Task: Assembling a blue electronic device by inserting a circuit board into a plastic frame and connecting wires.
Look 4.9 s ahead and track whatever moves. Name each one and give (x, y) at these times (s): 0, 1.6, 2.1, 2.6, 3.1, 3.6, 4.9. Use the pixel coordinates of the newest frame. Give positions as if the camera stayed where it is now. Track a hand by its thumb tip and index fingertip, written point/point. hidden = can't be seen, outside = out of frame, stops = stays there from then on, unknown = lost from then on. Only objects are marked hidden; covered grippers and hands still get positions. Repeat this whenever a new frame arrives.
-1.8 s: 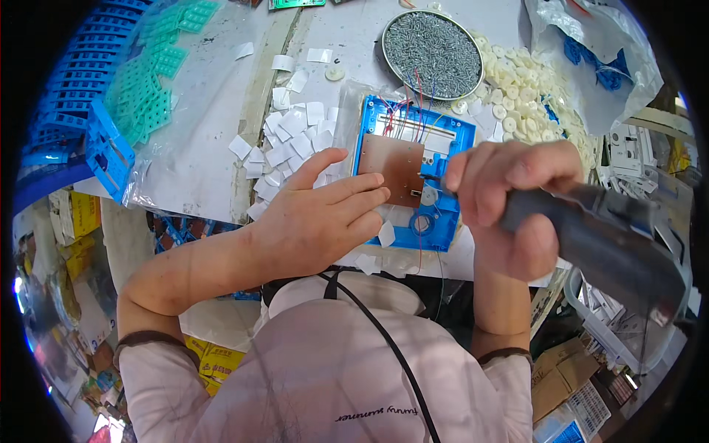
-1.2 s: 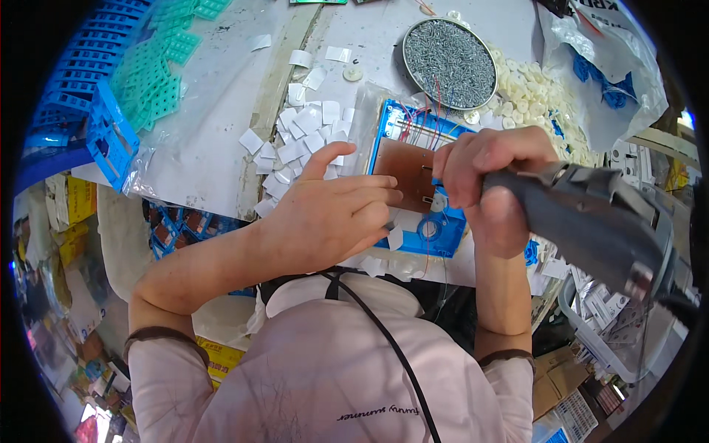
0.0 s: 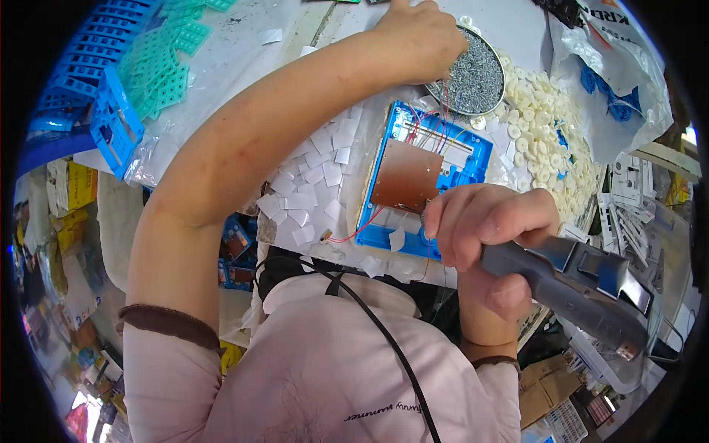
grey electric screwdriver: (554, 279) (560, 309) (557, 209) (546, 203) (614, 180) (649, 239) (649, 239)
left hand: (441, 52)/(438, 54) (383, 222)/(391, 212) (376, 231)/(382, 211) (377, 225)/(379, 214) (388, 223)/(399, 222) (386, 208)/(385, 204) (382, 213)/(388, 205)
right hand: (511, 311)/(499, 224) (517, 405)/(519, 288) (513, 232)/(477, 147) (410, 184)/(421, 138) (651, 213)/(654, 140) (418, 203)/(422, 193) (418, 209)/(421, 202)

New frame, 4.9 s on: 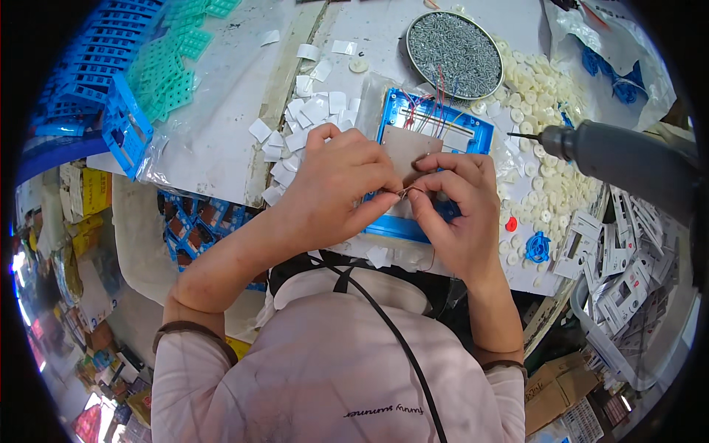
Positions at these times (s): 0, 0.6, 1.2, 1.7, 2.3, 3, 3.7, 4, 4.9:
small copper coil component: (403, 193) (410, 193) (406, 192) (408, 192) (413, 201) (394, 205) (392, 206) stops
left hand: (384, 200)/(390, 192) (387, 198)/(395, 191) (383, 197)/(394, 189) (381, 195)/(388, 188) (397, 204)/(404, 201) (398, 189)/(400, 186) (385, 206)/(397, 202) (385, 201)/(388, 189) (380, 211)/(382, 200)
right hand: (421, 195)/(423, 188) (422, 201)/(426, 194) (418, 200)/(423, 193) (420, 200)/(427, 195) (416, 211)/(421, 196) (407, 221)/(405, 204) (412, 232)/(397, 208) (408, 229)/(401, 210) (415, 232)/(408, 206)

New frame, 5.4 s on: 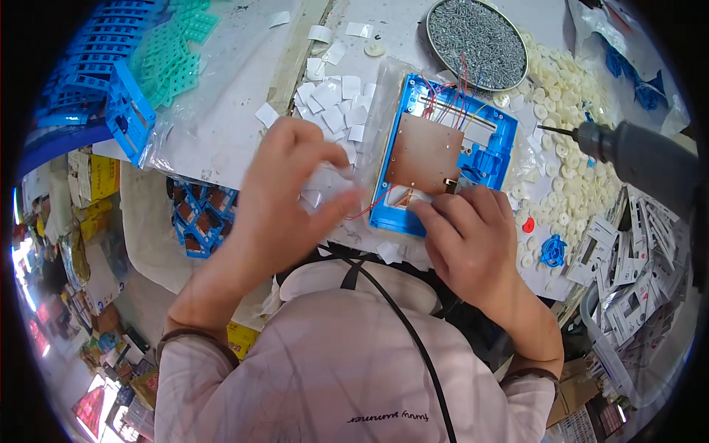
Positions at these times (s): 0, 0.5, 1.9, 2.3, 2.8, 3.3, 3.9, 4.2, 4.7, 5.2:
small metal socket on red wires: hidden (361, 162) (436, 255) (403, 268) (424, 254) (445, 240) (454, 238) (450, 238) (457, 241) (457, 240)
left hand: (362, 195)/(344, 172) (376, 166)/(369, 170) (412, 201)/(426, 190) (442, 224)/(443, 217) (463, 214)/(472, 206) (417, 218)/(440, 207) (428, 236)/(446, 227) (424, 240)/(440, 233) (413, 246)/(449, 242) (413, 248)/(446, 243)
right hand: (437, 233)/(421, 201) (405, 239)/(401, 191) (446, 239)/(445, 232) (422, 264)/(423, 246) (388, 267)/(376, 248) (432, 251)/(437, 237) (464, 246)/(470, 236) (459, 255)/(458, 249) (453, 247)/(463, 242) (463, 244)/(466, 241)

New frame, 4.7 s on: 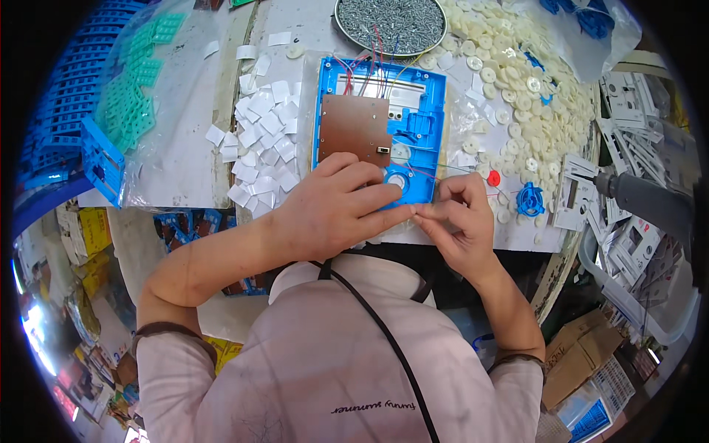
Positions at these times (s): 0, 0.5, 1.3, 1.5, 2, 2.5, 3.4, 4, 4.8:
bunch of thin coloured wires: (369, 75) (369, 75) (360, 76) (365, 72) (378, 74) (380, 83) (392, 92) (392, 113) (384, 138)
left hand: (371, 225)/(405, 212) (373, 226)/(404, 214) (349, 97)/(352, 75) (359, 66)/(361, 51) (346, 79)/(359, 58) (354, 67)/(359, 57) (385, 76)/(386, 67) (389, 97)/(395, 92) (384, 111)/(388, 102)
right hand: (416, 218)/(423, 210) (425, 212)/(427, 208) (382, 124)/(382, 115) (378, 155)/(368, 136) (414, 64)/(385, 43) (414, 98)/(411, 85) (424, 119)/(424, 110) (404, 125)/(411, 124) (386, 169)/(384, 153)

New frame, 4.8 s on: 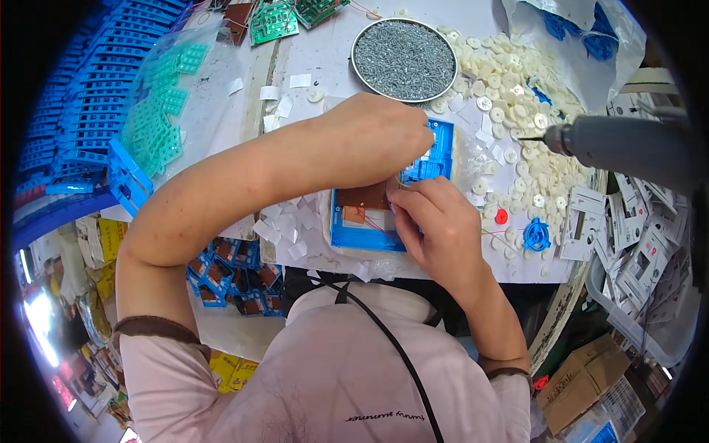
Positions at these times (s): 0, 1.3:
right hand: (399, 211)/(397, 197) (424, 172)/(420, 160)

